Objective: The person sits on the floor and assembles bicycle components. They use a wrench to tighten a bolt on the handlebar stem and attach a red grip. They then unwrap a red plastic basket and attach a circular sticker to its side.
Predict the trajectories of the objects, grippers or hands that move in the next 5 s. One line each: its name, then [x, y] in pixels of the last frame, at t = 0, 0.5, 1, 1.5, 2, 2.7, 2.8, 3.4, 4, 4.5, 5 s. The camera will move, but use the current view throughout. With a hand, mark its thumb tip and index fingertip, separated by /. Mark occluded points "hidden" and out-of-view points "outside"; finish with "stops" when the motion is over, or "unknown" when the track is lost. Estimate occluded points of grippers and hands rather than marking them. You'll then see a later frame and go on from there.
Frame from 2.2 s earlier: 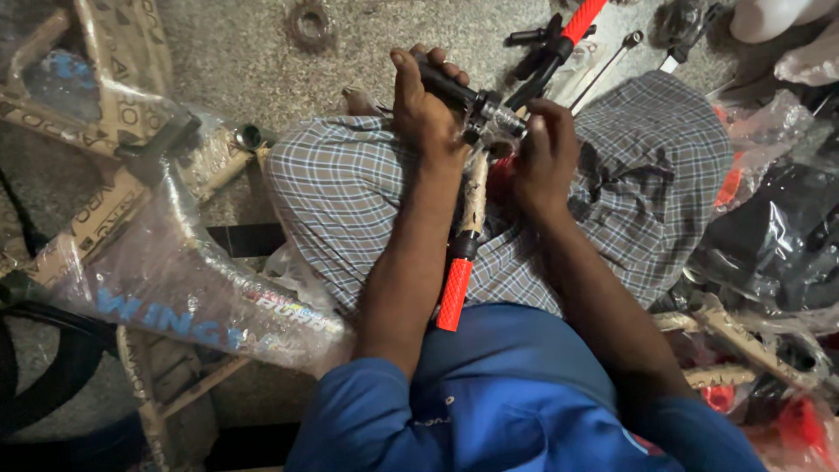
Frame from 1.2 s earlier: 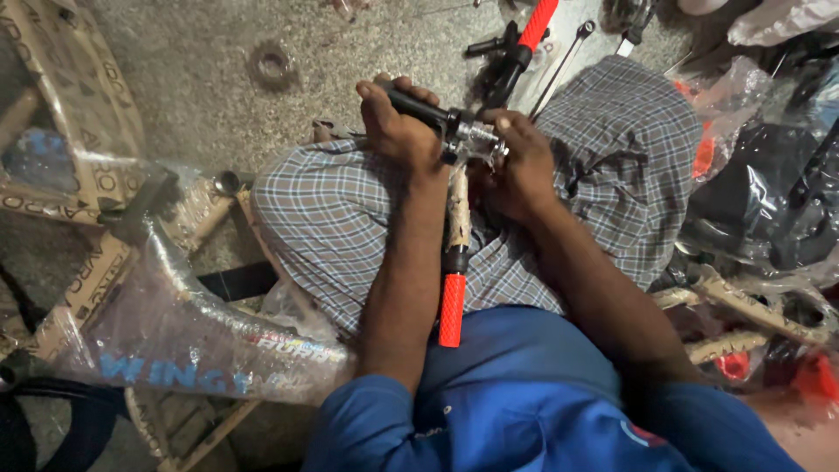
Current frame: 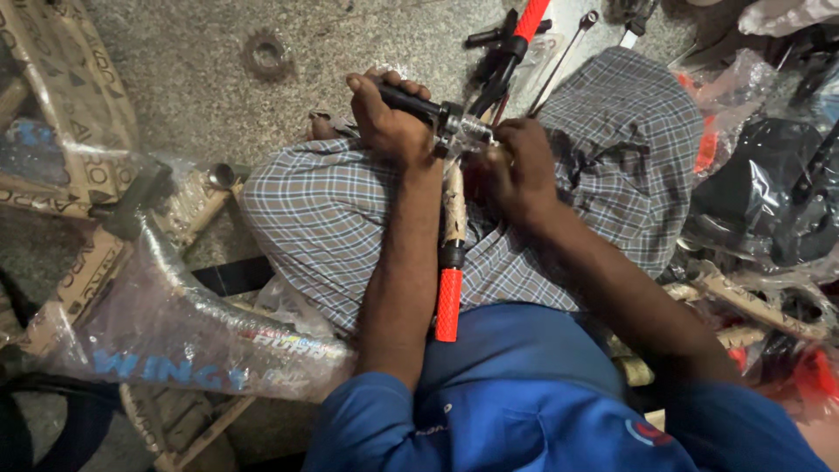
left hand: [344, 84]/[376, 75] [346, 80]/[368, 80] [353, 79]/[369, 78] [353, 81]/[372, 81] [354, 84]/[372, 84] [356, 83]/[370, 79] [356, 82]/[369, 78] [357, 81]/[370, 78] [360, 82]/[369, 76] [357, 72]/[368, 66] [383, 69]/[373, 59]
right hand: [501, 147]/[500, 138] [500, 129]/[495, 147] [488, 127]/[491, 132] [498, 125]/[485, 150] [485, 136]/[489, 141] [504, 127]/[495, 151] [504, 120]/[487, 159] [504, 132]/[498, 125] [492, 146]/[504, 101] [488, 157]/[494, 106] [484, 157]/[501, 125]

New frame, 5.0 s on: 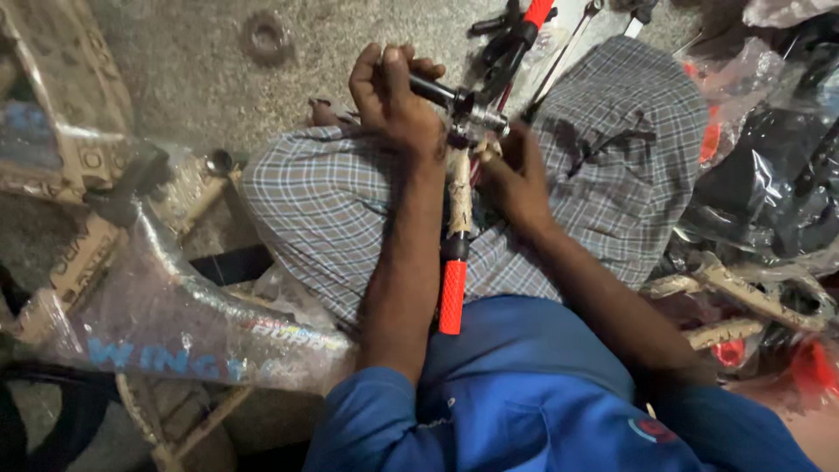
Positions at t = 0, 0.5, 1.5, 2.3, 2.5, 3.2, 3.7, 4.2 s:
handlebar with red grips and black stem: [467, 128] [456, 83] hidden hidden hidden hidden hidden hidden
small clear plastic hardware bag: hidden [527, 36] [527, 36] [527, 36] [513, 52] [485, 9] [490, 15] [513, 12]
left hand: [386, 59]/[376, 48] [333, 0]/outside outside outside outside [460, 20]/[451, 19] [456, 19]/[450, 17] [483, 36]/[479, 48]
right hand: [487, 150]/[505, 118] [457, 210]/[440, 197] outside [536, 70]/[558, 24] [525, 32]/[528, 18] outside [469, 38]/[465, 32] [478, 38]/[479, 38]

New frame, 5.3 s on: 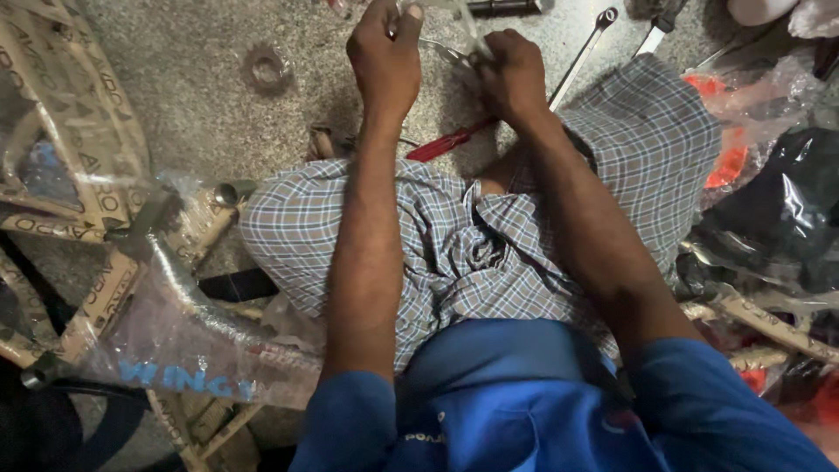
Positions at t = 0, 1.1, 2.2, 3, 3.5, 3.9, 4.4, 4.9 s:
small clear plastic hardware bag: [452, 26] [505, 60] [547, 104] [636, 143] hidden hidden hidden hidden
left hand: [414, 9]/[397, 32] [464, 48]/[458, 47] [533, 68]/[533, 24] [696, 53]/[702, 50] outside outside outside [673, 5]/outside
right hand: [476, 59]/[485, 49] [506, 28]/[518, 35] [558, 50]/[558, 31] [703, 44]/[706, 41] outside outside unknown

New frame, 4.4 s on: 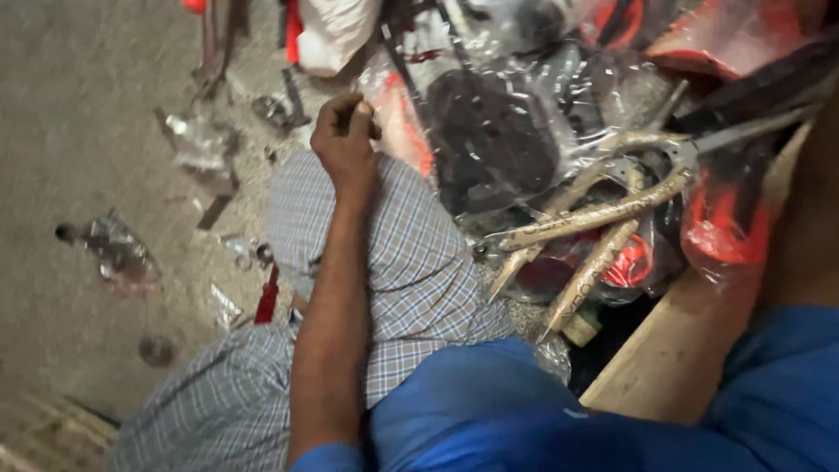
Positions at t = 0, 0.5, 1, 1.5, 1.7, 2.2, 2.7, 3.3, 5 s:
red plastic basket: hidden [305, 173] [200, 357] [248, 365] [223, 376] [222, 346] [265, 347] [269, 320] [172, 304]
clear plastic basket wrapper: hidden [306, 174] [194, 355] [247, 366] [233, 371] [225, 343] [262, 345] [274, 317] [174, 305]
left hand: [364, 107]/[362, 99] [138, 257]/[135, 238] [124, 366]/[168, 322] [143, 367]/[184, 333] [147, 362]/[184, 332] [175, 326]/[177, 305] [221, 324]/[209, 298] [204, 298]/[229, 277] [121, 311]/[116, 321]

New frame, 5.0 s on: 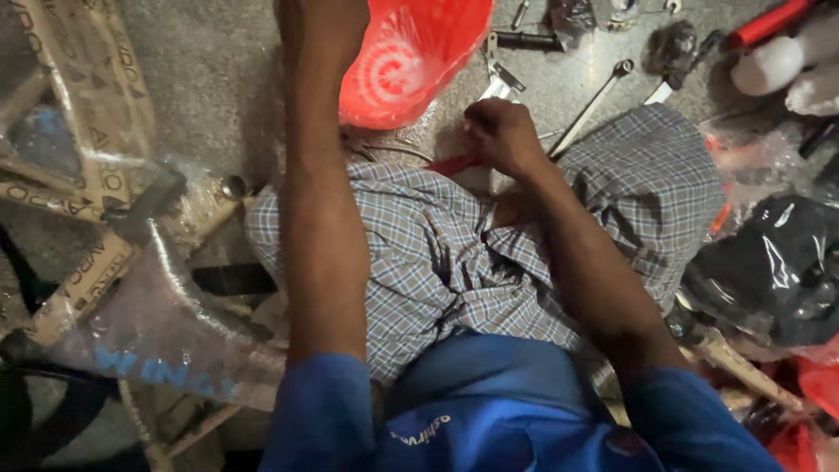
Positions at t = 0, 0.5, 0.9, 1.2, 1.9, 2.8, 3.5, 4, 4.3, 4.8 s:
red plastic basket: [406, 55] [406, 59] [470, 77] [465, 123] [433, 102] [497, 198] [486, 205] [497, 220] [473, 191] [488, 217]
clear plastic basket wrapper: [406, 59] [403, 63] [467, 80] [468, 127] [433, 102] [493, 207] [483, 210] [491, 245] [453, 233] [466, 238]
left hand: outside [434, 113]/[431, 107] [462, 164]/[463, 143] [449, 196]/[454, 180] [379, 138]/[382, 117] [488, 275]/[492, 271] [468, 243]/[473, 222] [460, 287]/[466, 293] [441, 313]/[450, 320] [422, 263]/[432, 260]
right hand: [471, 127]/[471, 116] [475, 119]/[472, 106] [484, 101]/[482, 82] [535, 65]/[513, 56] [524, 97]/[479, 74] [527, 270]/[523, 250] [510, 234]/[508, 223] [513, 246]/[503, 204] [477, 240]/[488, 181] [463, 255]/[467, 244]

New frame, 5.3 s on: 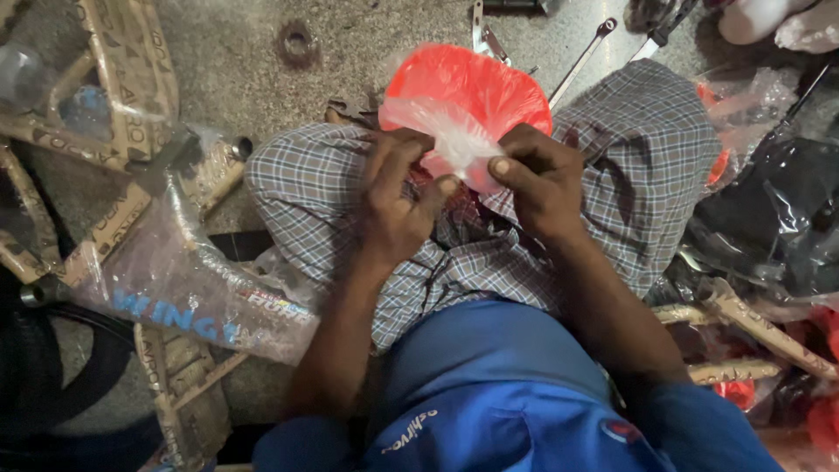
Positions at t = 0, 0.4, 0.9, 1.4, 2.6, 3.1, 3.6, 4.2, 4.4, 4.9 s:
red plastic basket: [465, 111] [469, 116] [455, 110] [470, 116] [485, 123] [482, 113] [475, 86] [466, 102] [464, 106] [469, 125]
clear plastic basket wrapper: [455, 134] [450, 149] [420, 132] [445, 154] [473, 112] [475, 107] [482, 113] [425, 112] [445, 114] [478, 146]
left hand: [446, 182]/[423, 152] [435, 168]/[454, 166] [365, 123]/[383, 137] [430, 158]/[405, 183] [449, 131]/[447, 97] [387, 70]/[384, 75] [405, 63]/[388, 59] [354, 56]/[350, 49] [310, 121]/[287, 115] [457, 185]/[446, 187]
right hand: [491, 165]/[495, 164] [474, 189]/[479, 172] [582, 125]/[586, 138] [461, 195]/[464, 179] [484, 158]/[494, 121] [526, 136]/[532, 135] [615, 136]/[624, 118] [457, 202]/[456, 187] [532, 155]/[529, 148] [602, 150]/[609, 142]

